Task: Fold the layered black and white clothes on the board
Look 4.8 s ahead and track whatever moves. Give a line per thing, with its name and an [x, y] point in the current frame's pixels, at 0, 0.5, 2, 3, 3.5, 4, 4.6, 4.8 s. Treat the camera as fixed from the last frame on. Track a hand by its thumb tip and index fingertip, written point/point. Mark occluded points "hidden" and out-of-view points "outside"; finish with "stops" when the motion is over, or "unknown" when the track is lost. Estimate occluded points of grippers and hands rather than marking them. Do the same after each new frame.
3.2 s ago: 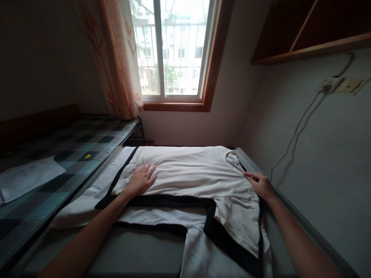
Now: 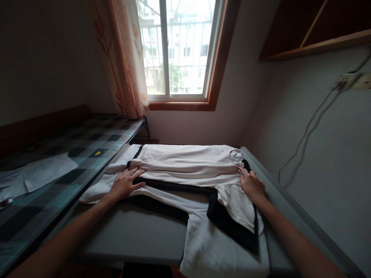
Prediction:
cream white T-shirt: [192, 166] [194, 169] [190, 155] [190, 153] [192, 164] stops
black T-shirt with yellow mark: [195, 189] [196, 195] [191, 169] [190, 164] [194, 186] stops
larger white T-shirt: [194, 205] [195, 209] [187, 182] [188, 175] [191, 198] stops
plain black garment: [166, 209] [168, 215] [168, 177] [169, 170] [169, 200] [171, 204] stops
left hand: [144, 183]/[144, 170] [142, 191]/[144, 177] [149, 160]/[150, 156] [150, 162]/[150, 160] [139, 181]/[142, 178] [151, 161]/[150, 157] [161, 166]/[161, 159] [168, 174]/[169, 164]
right hand: [243, 174]/[240, 168] [247, 181]/[242, 174] [228, 163]/[224, 158] [228, 163]/[227, 157] unknown

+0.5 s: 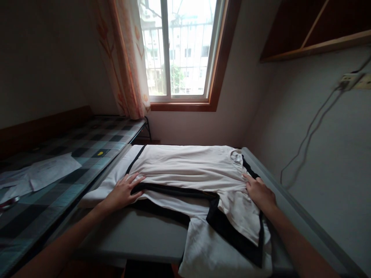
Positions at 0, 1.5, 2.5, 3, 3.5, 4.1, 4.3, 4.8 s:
cream white T-shirt: [195, 169] [190, 155] [190, 153] [193, 164] stops
black T-shirt with yellow mark: [197, 195] [191, 169] [191, 164] [194, 186] stops
larger white T-shirt: [195, 209] [188, 182] [189, 175] [192, 198] stops
plain black garment: [169, 214] [169, 177] [170, 170] [170, 199] [172, 202] stops
left hand: [143, 191]/[145, 178] [150, 160]/[151, 157] [151, 163]/[151, 161] [140, 181]/[144, 178] [153, 162]/[151, 158] [162, 166]/[162, 160] [169, 174]/[170, 165] [174, 182]/[178, 174]
right hand: [247, 181]/[243, 174] [228, 163]/[224, 158] [229, 163]/[227, 158] unknown

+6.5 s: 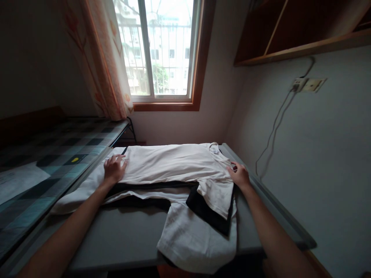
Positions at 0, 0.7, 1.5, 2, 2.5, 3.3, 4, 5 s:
left hand: [127, 161]/[126, 157] [200, 197]/[211, 197] [208, 183]/[206, 187] [196, 170]/[195, 163] [196, 172]/[196, 171] [193, 172]/[194, 170] [194, 170]/[197, 169] [198, 179]/[198, 178]
right hand: [227, 167]/[230, 163] [228, 165]/[227, 163] [229, 164]/[227, 165] [218, 167]/[218, 166] [216, 170]/[216, 167] [210, 161]/[208, 161] [206, 164]/[203, 161] [199, 167]/[198, 162]

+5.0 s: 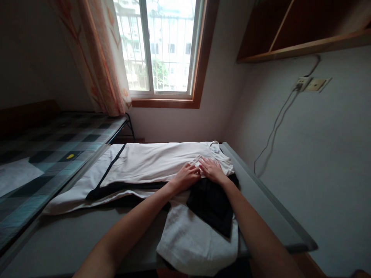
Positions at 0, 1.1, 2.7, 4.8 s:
black T-shirt with yellow mark: [161, 185] [161, 185] [179, 185] [179, 195]
larger white T-shirt: [177, 200] [177, 200] [176, 198] [177, 210]
plain black garment: [129, 201] [129, 201] [151, 203] [147, 221]
left hand: [199, 179]/[199, 177] [169, 178]/[170, 179] [101, 170]/[93, 173] unknown
right hand: [199, 166]/[198, 161] [204, 165]/[204, 160] [222, 162]/[227, 165] [228, 172]/[231, 170]

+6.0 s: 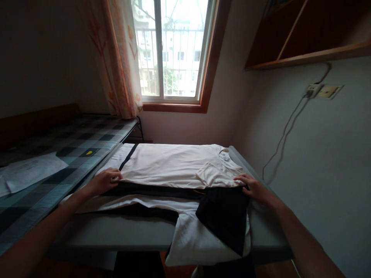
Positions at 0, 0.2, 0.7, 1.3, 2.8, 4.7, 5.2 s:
left hand: [119, 182]/[121, 183] [120, 180]/[120, 180] [119, 178]/[124, 176] [119, 181]/[123, 175] [100, 176]/[98, 176] unknown
right hand: [243, 189]/[233, 182] [243, 188]/[235, 183] [241, 174]/[239, 173] [239, 177]/[237, 176] [252, 185]/[249, 185] [234, 169]/[234, 170] [233, 169]/[234, 170]

